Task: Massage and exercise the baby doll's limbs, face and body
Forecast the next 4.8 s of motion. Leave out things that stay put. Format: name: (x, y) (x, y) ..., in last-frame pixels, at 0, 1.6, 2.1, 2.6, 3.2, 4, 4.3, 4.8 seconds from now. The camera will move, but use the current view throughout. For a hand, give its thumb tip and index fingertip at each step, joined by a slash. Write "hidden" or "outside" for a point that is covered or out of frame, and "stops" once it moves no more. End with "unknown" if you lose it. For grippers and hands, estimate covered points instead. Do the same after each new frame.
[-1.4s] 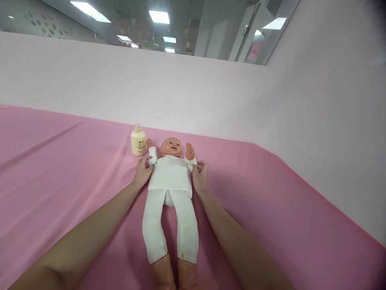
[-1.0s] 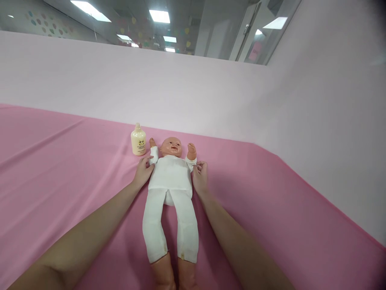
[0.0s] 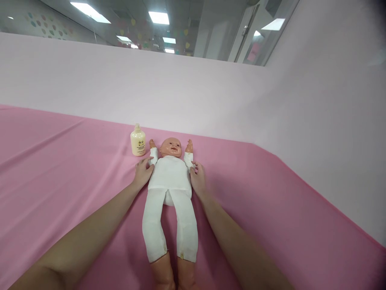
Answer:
left hand: (152, 165)/(154, 158) (148, 158)/(145, 155) (139, 156)/(137, 152) (140, 155)/(136, 152) (149, 159)/(147, 153) (155, 163)/(155, 155) (149, 159)/(145, 153) (152, 161)/(152, 156)
right hand: (192, 168)/(191, 163) (195, 167)/(200, 164) unknown

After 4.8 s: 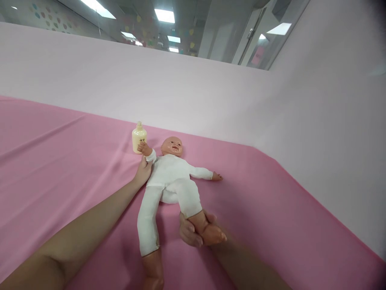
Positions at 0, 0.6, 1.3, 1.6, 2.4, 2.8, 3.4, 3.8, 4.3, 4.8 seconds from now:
left hand: (152, 159)/(152, 154) (158, 166)/(164, 158) (147, 155)/(143, 149) (155, 160)/(156, 155) (155, 161)/(156, 154) (152, 158)/(146, 151) (159, 165)/(161, 157) (158, 168)/(164, 161) (162, 165)/(163, 161) (159, 163)/(158, 160)
right hand: (209, 218)/(187, 229) (191, 185)/(179, 198) (204, 261)/(174, 245) (210, 217)/(188, 221) (197, 210)/(178, 213) (197, 259)/(174, 253) unknown

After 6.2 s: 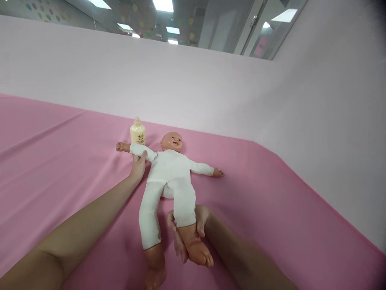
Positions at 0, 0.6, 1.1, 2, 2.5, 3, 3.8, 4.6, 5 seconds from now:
left hand: (146, 150)/(143, 146) (157, 164)/(161, 158) (155, 156)/(154, 153) (157, 159)/(156, 155) (157, 161)/(158, 159) (149, 152)/(148, 152) (152, 162)/(160, 159) (145, 148)/(145, 149) (156, 158)/(152, 148)
right hand: (206, 232)/(173, 218) (185, 176)/(173, 192) (192, 203)/(173, 215) (200, 183)/(182, 198) (193, 176)/(179, 192) (203, 224)/(180, 234) (194, 175)/(179, 190) (199, 231)/(171, 221) (192, 190)/(175, 203)

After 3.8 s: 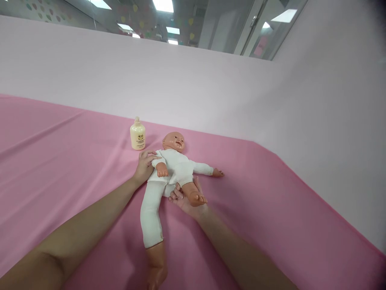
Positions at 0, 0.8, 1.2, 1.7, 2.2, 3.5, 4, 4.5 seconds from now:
left hand: (153, 162)/(160, 159) (145, 148)/(146, 149) (156, 158)/(152, 148) (160, 160)/(158, 151) (139, 150)/(136, 149) (152, 154)/(151, 150) (140, 148)/(143, 151) (154, 155)/(152, 151)
right hand: (194, 174)/(180, 190) (200, 230)/(171, 221) (193, 190)/(175, 203) (192, 177)/(178, 193) (195, 225)/(173, 230) (193, 185)/(176, 203) unknown

